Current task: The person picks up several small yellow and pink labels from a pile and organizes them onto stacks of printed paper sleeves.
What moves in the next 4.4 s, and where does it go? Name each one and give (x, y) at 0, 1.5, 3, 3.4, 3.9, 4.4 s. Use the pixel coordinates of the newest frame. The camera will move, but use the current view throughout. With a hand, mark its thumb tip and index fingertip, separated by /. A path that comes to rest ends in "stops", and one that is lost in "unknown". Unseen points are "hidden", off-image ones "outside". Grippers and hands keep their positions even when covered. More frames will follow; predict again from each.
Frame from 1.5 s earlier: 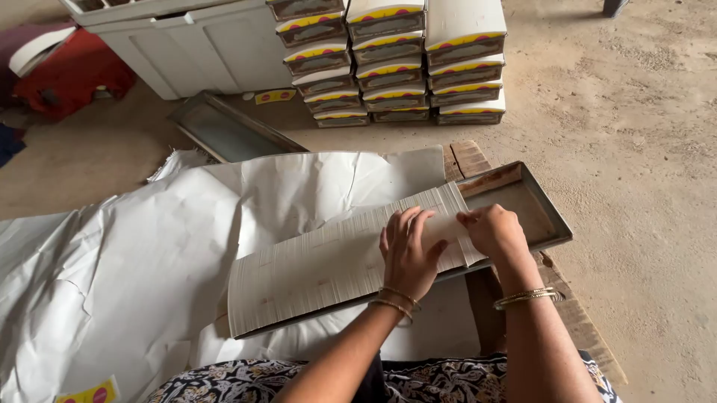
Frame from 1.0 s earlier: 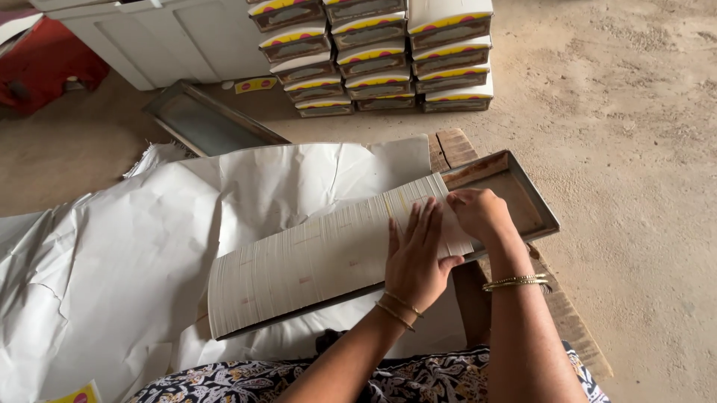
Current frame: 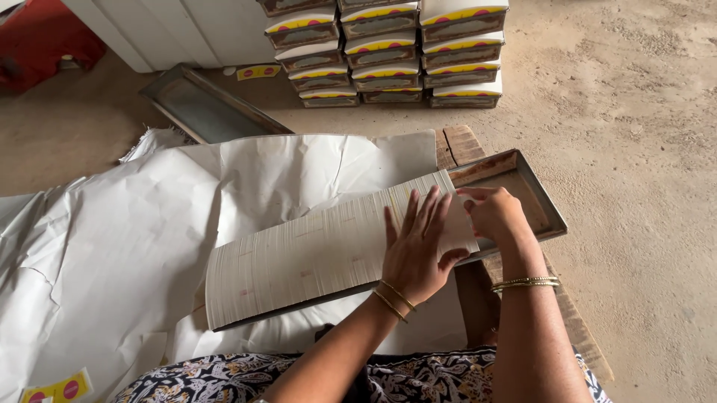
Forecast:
left hand: (471, 253)/(444, 193) (437, 266)/(451, 222) (468, 247)/(457, 202) (256, 300)/(238, 273) outside outside
right hand: (464, 202)/(458, 194) (463, 206)/(456, 190) (471, 216)/(469, 199) (466, 210)/(460, 197) unknown

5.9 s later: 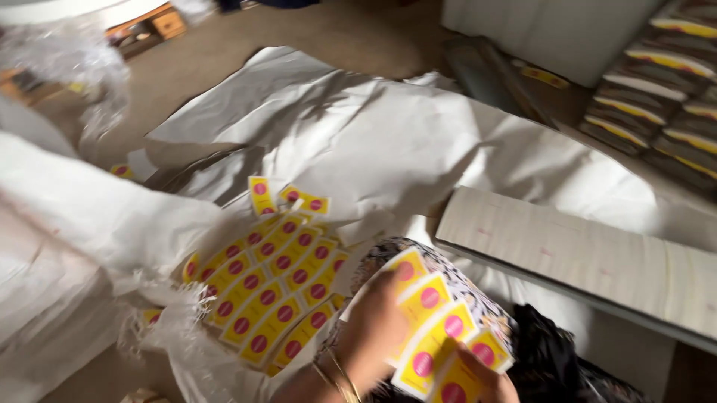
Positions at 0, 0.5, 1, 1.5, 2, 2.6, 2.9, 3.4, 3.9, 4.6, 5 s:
bunch of yellow and pink labels: (439, 334) (467, 350) (501, 353) (491, 356) (431, 287) (522, 340) (541, 349) (523, 354) (547, 368) (511, 359) (491, 338)
left hand: (431, 315)/(416, 286) (432, 336)/(433, 321) (471, 339)/(454, 330) (463, 340)/(450, 331) (428, 296)/(418, 286) (522, 339)/(514, 329) (533, 343)/(518, 313) (505, 343)/(491, 345) (515, 374)/(509, 343) (500, 355)/(500, 338) (479, 321)/(479, 299)

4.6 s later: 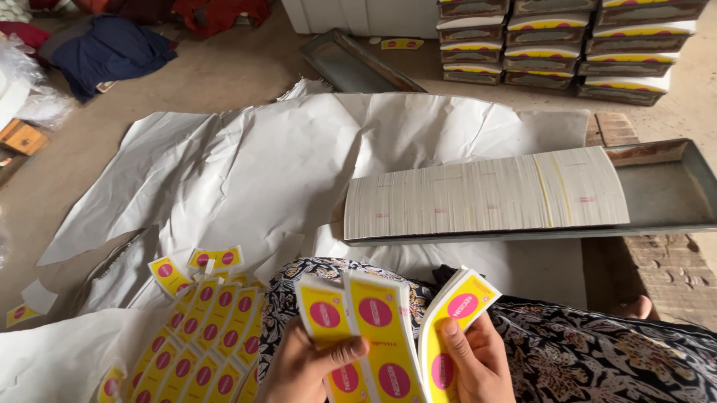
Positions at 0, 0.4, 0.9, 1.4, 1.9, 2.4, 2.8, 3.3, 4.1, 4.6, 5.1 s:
bunch of yellow and pink labels: (390, 338) (369, 327) (431, 319) (437, 327) (404, 334) (431, 329) (427, 333) (315, 334) (292, 335) (321, 325) (313, 337)
left hand: (362, 349)/(366, 327) (334, 326)/(337, 299) (406, 315)/(389, 314) (415, 319)/(397, 318) (373, 321)/(376, 317) (418, 334)/(405, 330) (428, 356)/(389, 294) (296, 364)/(287, 325) (190, 385)/(238, 314) (300, 300)/(293, 286) (294, 300)/(280, 272)
right hand: (446, 324)/(447, 291) (457, 303)/(449, 295) (420, 320)/(431, 298) (439, 318)/(442, 304) (425, 321)/(418, 307) (468, 318)/(442, 306) (446, 317)/(420, 309) (331, 371)/(356, 296) (327, 337)/(322, 301) (352, 285)/(346, 253) (297, 354)/(298, 276)

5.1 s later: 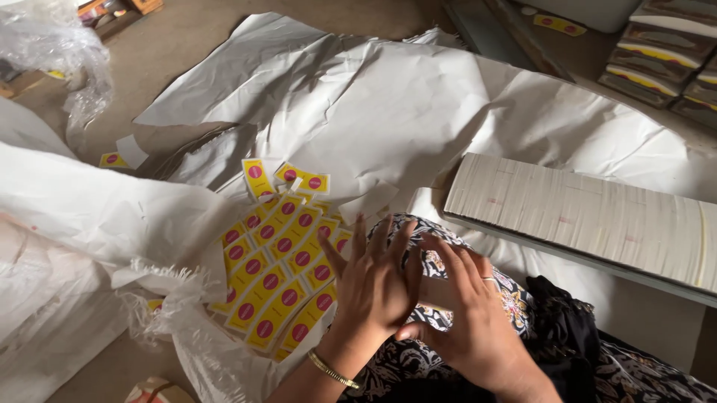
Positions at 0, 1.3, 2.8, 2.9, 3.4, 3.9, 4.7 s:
bunch of yellow and pink labels: (431, 297) (408, 284) outside outside outside outside hidden
left hand: (415, 253)/(406, 220) (397, 253)/(392, 235) outside outside outside outside outside
right hand: (424, 308)/(439, 233) (405, 301)/(423, 267) outside outside outside outside outside

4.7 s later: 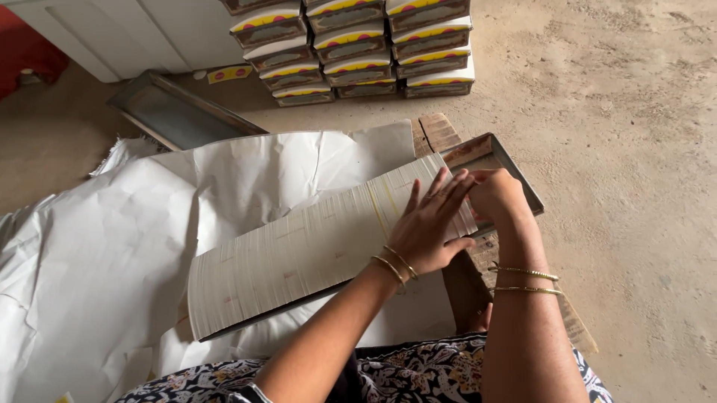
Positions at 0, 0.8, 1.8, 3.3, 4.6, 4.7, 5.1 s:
left hand: (477, 245)/(466, 174) (473, 244)/(469, 180) (475, 244)/(440, 178) (456, 241)/(467, 189) (442, 199)/(427, 167) (440, 200)/(426, 168) (455, 206)/(425, 158)
right hand: (469, 184)/(463, 182) (475, 188)/(463, 178) (461, 189)/(457, 181) (465, 191)/(455, 183) (460, 199)/(453, 177) (459, 198)/(453, 178) (457, 193)/(445, 176)

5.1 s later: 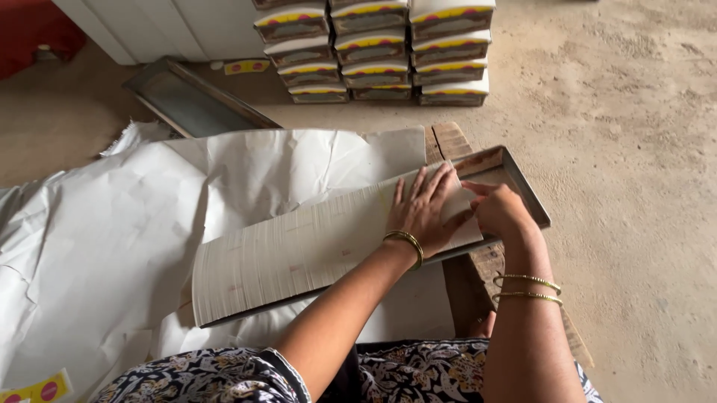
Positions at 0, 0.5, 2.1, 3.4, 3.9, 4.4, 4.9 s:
left hand: (474, 213)/(449, 164) (453, 206)/(440, 166) (205, 270)/(195, 283) outside outside outside outside
right hand: (476, 201)/(464, 184) (482, 213)/(467, 184) (485, 203)/(477, 192) unknown

